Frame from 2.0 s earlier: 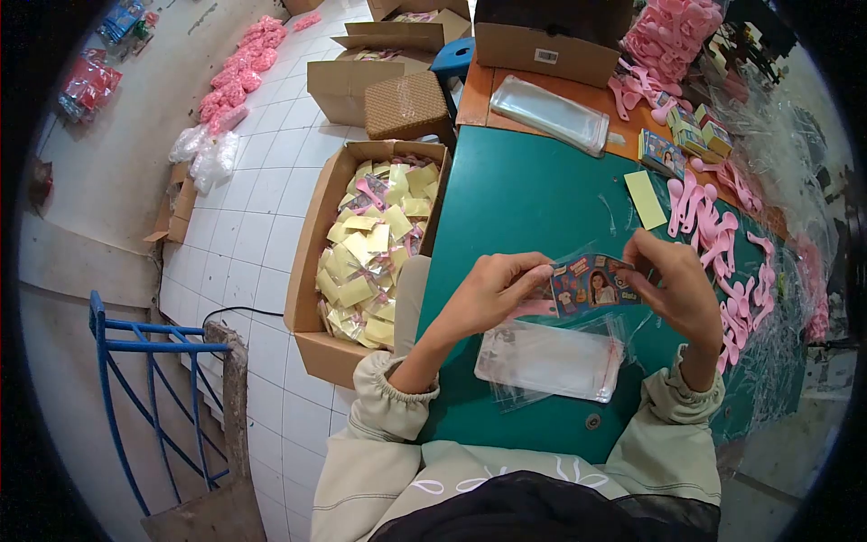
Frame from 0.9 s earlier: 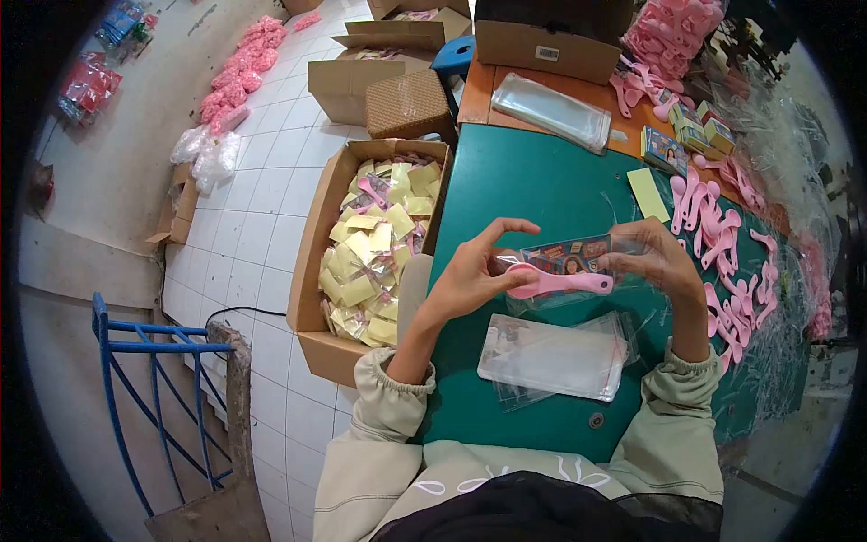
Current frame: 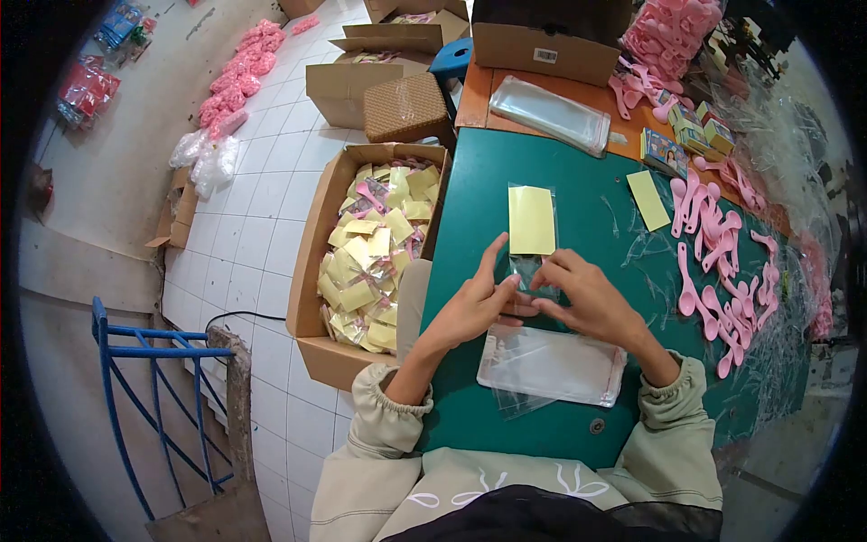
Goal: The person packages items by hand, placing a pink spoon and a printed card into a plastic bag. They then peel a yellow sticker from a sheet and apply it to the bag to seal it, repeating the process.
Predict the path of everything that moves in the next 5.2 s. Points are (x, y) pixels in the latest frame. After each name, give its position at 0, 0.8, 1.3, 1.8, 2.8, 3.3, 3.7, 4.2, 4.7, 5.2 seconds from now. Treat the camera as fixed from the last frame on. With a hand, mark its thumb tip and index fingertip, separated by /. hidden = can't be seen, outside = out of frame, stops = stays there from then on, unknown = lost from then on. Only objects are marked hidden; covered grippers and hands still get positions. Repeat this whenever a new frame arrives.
pink plastic spoon: (556, 242) (546, 269) (545, 267) (553, 266) (543, 276) hidden hidden hidden hidden hidden
pink plastic spoon: (685, 280) (685, 280) (685, 280) (685, 280) (685, 280) (689, 281) (679, 273) (626, 311) (613, 310) (618, 270)
clear plastic bag: hidden hidden hidden hidden hidden (559, 364) (573, 356) (542, 335) (539, 345) (541, 326)
left hand: (517, 278)/(507, 240) (520, 285)/(521, 248) (526, 287)/(538, 285) (528, 291)/(526, 272) (517, 275)/(513, 245) (477, 290)/(465, 268) (582, 348)/(582, 323) (568, 328)/(579, 300) (559, 324)/(569, 292) (564, 308)/(560, 261)
right hand: (540, 307)/(542, 287) (557, 335)/(562, 325) (650, 257)/(651, 216) (565, 280)/(567, 267) (569, 264)/(572, 246) (690, 264)/(694, 245) (682, 244)/(684, 236) (640, 290)/(643, 272) (622, 290)/(630, 275) (642, 248)/(646, 228)

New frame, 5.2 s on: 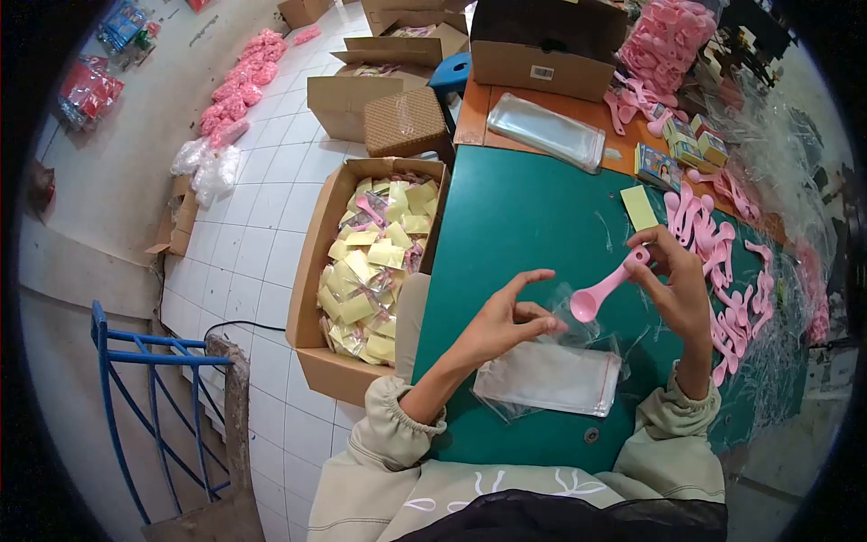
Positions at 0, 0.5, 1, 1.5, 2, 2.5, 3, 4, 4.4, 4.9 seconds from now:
printed card with yellow back: (639, 209) (639, 209) (639, 209) (649, 206) (612, 291) (621, 291) (593, 307) (558, 347) (576, 304) (571, 290)
pink plastic spoon: (608, 285) (580, 301) (527, 341) (527, 340) (532, 346) (531, 351) (528, 356) (548, 355) (571, 327) (575, 313)
clear plastic bag: (535, 339) (545, 325) (552, 310) (548, 315) (547, 330) (549, 335) (553, 337) (551, 352) (578, 314) (586, 298)
left hand: (557, 322)/(554, 276) (556, 307)/(557, 283) (541, 289)/(565, 306) (543, 291)/(565, 301) (552, 306)/(566, 315) (555, 305)/(570, 318) (556, 314)/(557, 324) (564, 337)/(567, 297) (536, 328)/(535, 289) (529, 314)/(532, 267)
right hand: (632, 263)/(636, 244) (604, 276)/(615, 253) (611, 273)/(595, 256) (667, 219)/(670, 207) (642, 283)/(631, 259) (656, 268)/(647, 251) (626, 302)/(624, 259) (580, 339)/(586, 323) (601, 311)/(620, 297) (605, 298)/(603, 281)

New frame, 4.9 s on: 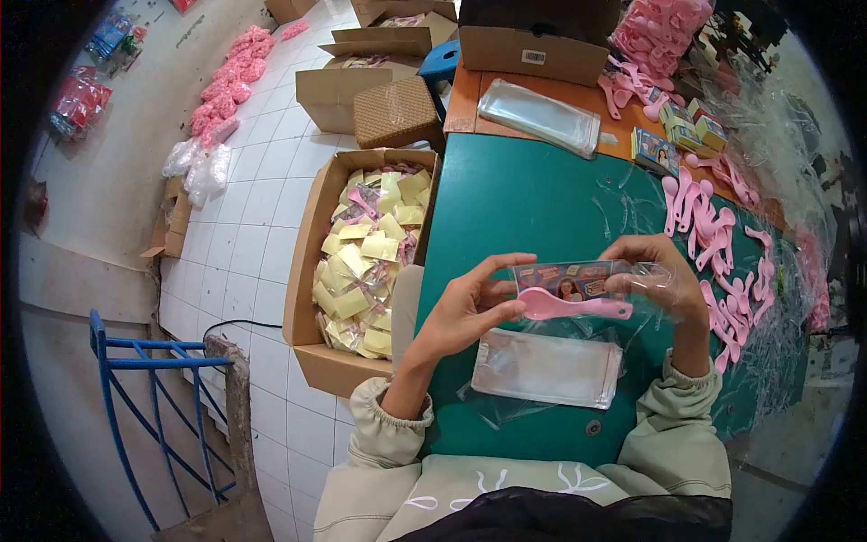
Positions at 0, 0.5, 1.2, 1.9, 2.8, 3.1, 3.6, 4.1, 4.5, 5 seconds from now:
printed card with yellow back: (569, 282) (534, 234) (533, 236) (530, 232) (529, 234) (528, 236) (522, 238) (377, 224) hidden hidden
pink plastic spoon: (574, 308) (546, 273) (548, 276) (544, 274) (549, 273) (547, 276) (543, 277) (406, 259) (308, 265) (308, 265)
clear plastic bag: (585, 290) (534, 261) (533, 259) (532, 257) (535, 259) (529, 246) (524, 247) (382, 234) hidden hidden
clear plastic bag: hidden hidden hidden hidden hidden hidden hidden (534, 392) (534, 392) (534, 368)
left hand: (526, 307)/(528, 258) (512, 296)/(498, 257) (511, 298)/(499, 256) (516, 298)/(521, 264) (519, 297)/(520, 276) (519, 293)/(511, 285) (515, 287)/(508, 269) (373, 277)/(360, 242) (533, 319)/(511, 302) (536, 336)/(534, 302)
right hand: (605, 289)/(603, 272) (555, 315)/(548, 288) (528, 326)/(529, 314) (648, 268)/(647, 265) (558, 291)/(564, 280) (557, 278)/(561, 278) (553, 272)/(557, 261) (672, 211)/(678, 209) (684, 222)/(699, 222) (682, 225)/(692, 219)

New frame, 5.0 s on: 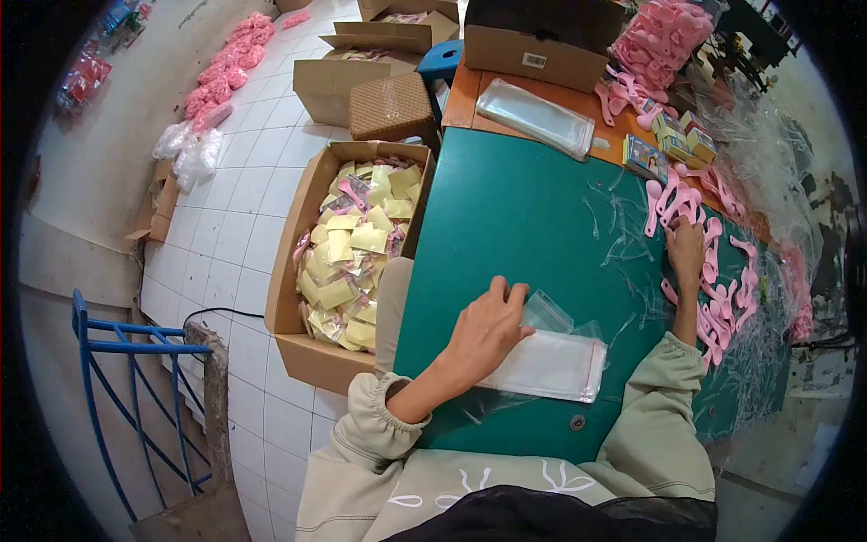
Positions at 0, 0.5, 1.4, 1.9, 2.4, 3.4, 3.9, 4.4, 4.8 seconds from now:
pink plastic spoon: hidden hidden (672, 203) (590, 283) (584, 271) (507, 330) (373, 345) (377, 354) (377, 359)
clear plastic bag: (522, 359) (502, 330) (534, 314) (528, 319) (526, 320) (532, 304) (375, 330) (382, 341) (388, 348)
left hand: (524, 327)/(524, 293) (534, 316)/(537, 296) (532, 305)/(527, 302) (533, 305)/(538, 296) (533, 297)/(534, 284) (533, 276)/(554, 287) (333, 301)/(372, 301) (347, 311)/(384, 316) (355, 313)/(390, 319)
right hand: (668, 230)/(678, 225) (716, 230)/(712, 225) (693, 211)/(698, 203) (606, 267)/(611, 254) (613, 248)/(631, 241) (586, 343)/(565, 293) (668, 168)/(677, 181) (679, 162)/(676, 163) (702, 180)/(710, 176)

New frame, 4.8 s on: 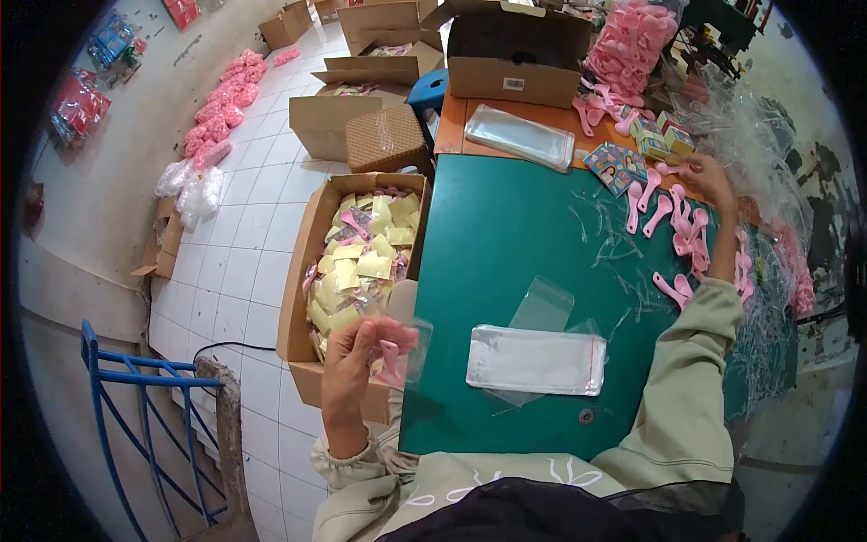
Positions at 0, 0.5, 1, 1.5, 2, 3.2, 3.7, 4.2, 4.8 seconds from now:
pink plastic spoon: (390, 362) (393, 366) (458, 358) (470, 356) hidden (507, 343) (521, 287) (510, 308) (511, 327)
clear plastic bag: (400, 351) (409, 352) (484, 334) (491, 336) (504, 368) (512, 331) (530, 287) (496, 291) (493, 308)
printed card with yellow back: (610, 167) (609, 162) (547, 334) (545, 332) (522, 362) (504, 323) (514, 272) (494, 270) (492, 290)
left hand: (369, 320)/(400, 326) (384, 324)/(411, 329) (477, 324)/(496, 331) (480, 330)/(496, 338) (501, 357)/(509, 351) (464, 345)/(456, 297) (477, 327)/(462, 285) (480, 354)/(469, 304) (486, 353)/(474, 299)
right hand: (680, 174)/(687, 169) (616, 171)/(621, 159) (568, 308)/(566, 291) (557, 316)/(554, 300) (523, 366)/(530, 340) (536, 320)/(555, 311) (545, 310)/(550, 288) (499, 363)/(499, 347) (505, 384)/(506, 370)

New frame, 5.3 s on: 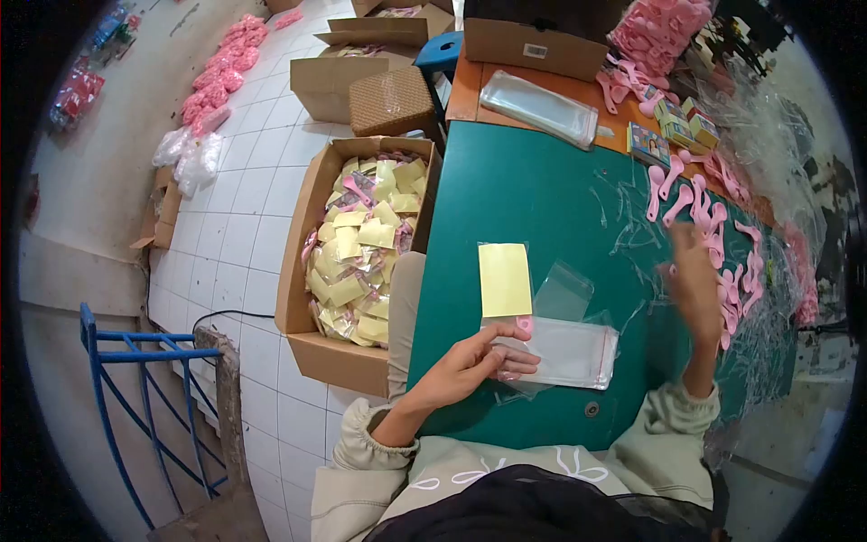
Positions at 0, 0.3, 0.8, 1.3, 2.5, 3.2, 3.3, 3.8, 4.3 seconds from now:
clear plastic bag: (562, 295) (562, 295) (562, 295) (562, 295) (567, 289) (568, 275) (569, 278) (558, 288) (561, 285)
pink plastic spoon: hidden hidden hidden hidden (675, 192) (667, 200) (650, 214) (608, 254) (592, 274)
left hand: (504, 349)/(525, 335) (493, 351)/(508, 341) (498, 343)/(494, 336) (495, 331)/(484, 326) (553, 298)/(549, 265) (557, 277)/(555, 278) (557, 277)/(556, 276) (561, 283)/(561, 277) (562, 282)/(568, 275)
right hand: (645, 276)/(647, 242) (536, 347)/(539, 330) (540, 332)/(539, 326) (536, 322)/(545, 319) (682, 203)/(686, 194) (684, 196)/(678, 192) (676, 199)/(671, 195) (647, 212)/(651, 215) (621, 228)/(628, 229)

